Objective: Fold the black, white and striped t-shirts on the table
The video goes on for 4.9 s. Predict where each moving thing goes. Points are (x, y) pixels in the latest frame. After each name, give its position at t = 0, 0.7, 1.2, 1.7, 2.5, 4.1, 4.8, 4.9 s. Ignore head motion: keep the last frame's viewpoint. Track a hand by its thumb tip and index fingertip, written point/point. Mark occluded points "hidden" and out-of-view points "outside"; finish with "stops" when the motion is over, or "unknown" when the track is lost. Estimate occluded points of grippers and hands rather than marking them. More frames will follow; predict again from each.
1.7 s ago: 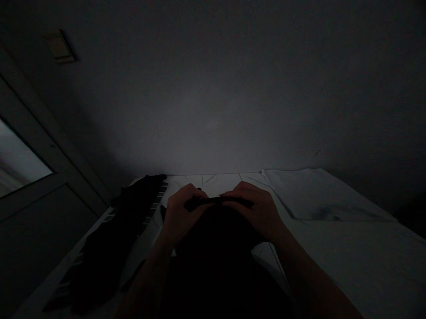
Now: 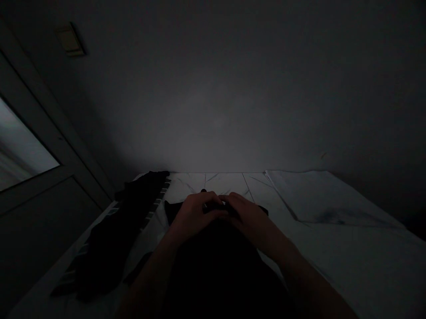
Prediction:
black t-shirt with white neck label: (218, 264) (231, 253) (225, 262) (224, 260) (221, 212) (256, 265) (223, 227) (224, 225)
left hand: (225, 210)/(224, 208) (212, 197)/(212, 200) (212, 207)/(212, 203) (211, 207)/(209, 199) (179, 86)/(180, 90) (142, 140)/(141, 146) (192, 179)/(190, 178) (193, 176)/(192, 175)
right hand: (222, 214)/(214, 206) (252, 183)/(252, 174) (238, 206)/(233, 204) (242, 201)/(236, 200) (267, 114)/(274, 110) (378, 116)/(362, 133) (247, 179)/(249, 178) (249, 175)/(250, 175)

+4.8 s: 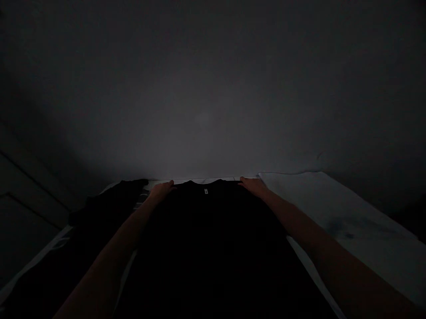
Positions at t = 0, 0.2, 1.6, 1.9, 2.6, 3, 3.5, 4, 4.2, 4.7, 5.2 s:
black t-shirt with white neck label: (213, 248) (214, 244) (217, 317) (217, 317) (212, 293) (214, 267) stops
left hand: (175, 189)/(172, 187) (176, 184)/(175, 182) outside outside outside outside outside (199, 284)/(203, 255) (190, 239)/(183, 221) (192, 195)/(188, 186) (191, 194)/(187, 187)
right hand: (240, 185)/(241, 183) (241, 181)/(242, 180) outside outside outside outside outside (235, 291)/(227, 256) (241, 233)/(244, 215) (227, 192)/(230, 183) (230, 192)/(231, 183)

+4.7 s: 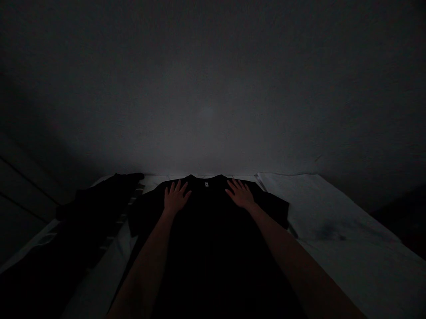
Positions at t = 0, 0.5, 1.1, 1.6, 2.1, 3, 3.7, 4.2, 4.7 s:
black t-shirt with white neck label: (210, 246) (210, 246) (210, 246) (210, 246) (210, 246) (211, 242) (212, 251) (210, 258) (231, 276)
left hand: (189, 192)/(186, 182) (189, 191)/(185, 183) (180, 309)/(189, 273) outside outside/(178, 301) (144, 207)/(140, 202) (130, 212)/(124, 210) (145, 249)/(138, 249) (164, 305)/(170, 278)
right hand: (226, 189)/(228, 181) (228, 190)/(229, 181) outside/(200, 296) outside outside/(285, 308) (171, 198)/(170, 192) (163, 197)/(163, 186) (150, 202)/(143, 202) (191, 180)/(188, 181)

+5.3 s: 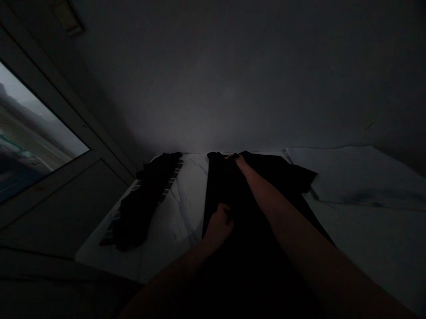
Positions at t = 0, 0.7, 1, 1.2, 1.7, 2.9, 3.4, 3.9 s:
black t-shirt with white neck label: (254, 219) (247, 213) (247, 210) (247, 210) (254, 223) (262, 241) (263, 242) (261, 237)
left hand: (229, 222)/(229, 211) (210, 155)/(211, 151) (216, 153)/(217, 152) (217, 156)/(218, 155) (218, 170)/(222, 166) outside outside (256, 198)/(259, 193)
right hand: (226, 155)/(226, 157) (233, 164)/(236, 161) (239, 170)/(234, 164) (239, 171)/(233, 168) (212, 197)/(206, 184) (234, 297)/(225, 309) outside (301, 256)/(294, 236)

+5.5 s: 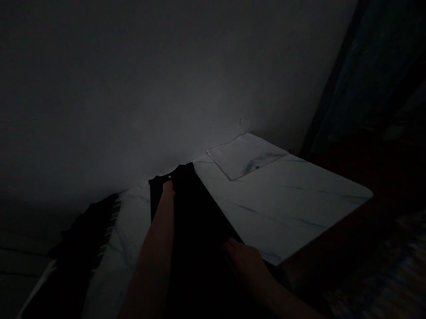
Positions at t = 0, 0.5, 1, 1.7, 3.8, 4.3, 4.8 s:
black t-shirt with white neck label: (190, 237) (190, 231) (190, 227) (190, 237) (202, 226) (196, 235) (196, 235)
right hand: (231, 254)/(225, 255) (228, 266)/(213, 250) (199, 219)/(193, 205) (202, 230)/(200, 211) (245, 300)/(237, 284) (208, 244)/(202, 228) (256, 276)/(229, 285)

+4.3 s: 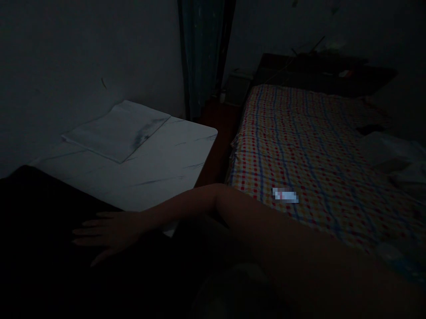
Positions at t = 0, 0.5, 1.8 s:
right hand: (106, 262)/(87, 252) (173, 237)/(148, 272) unknown

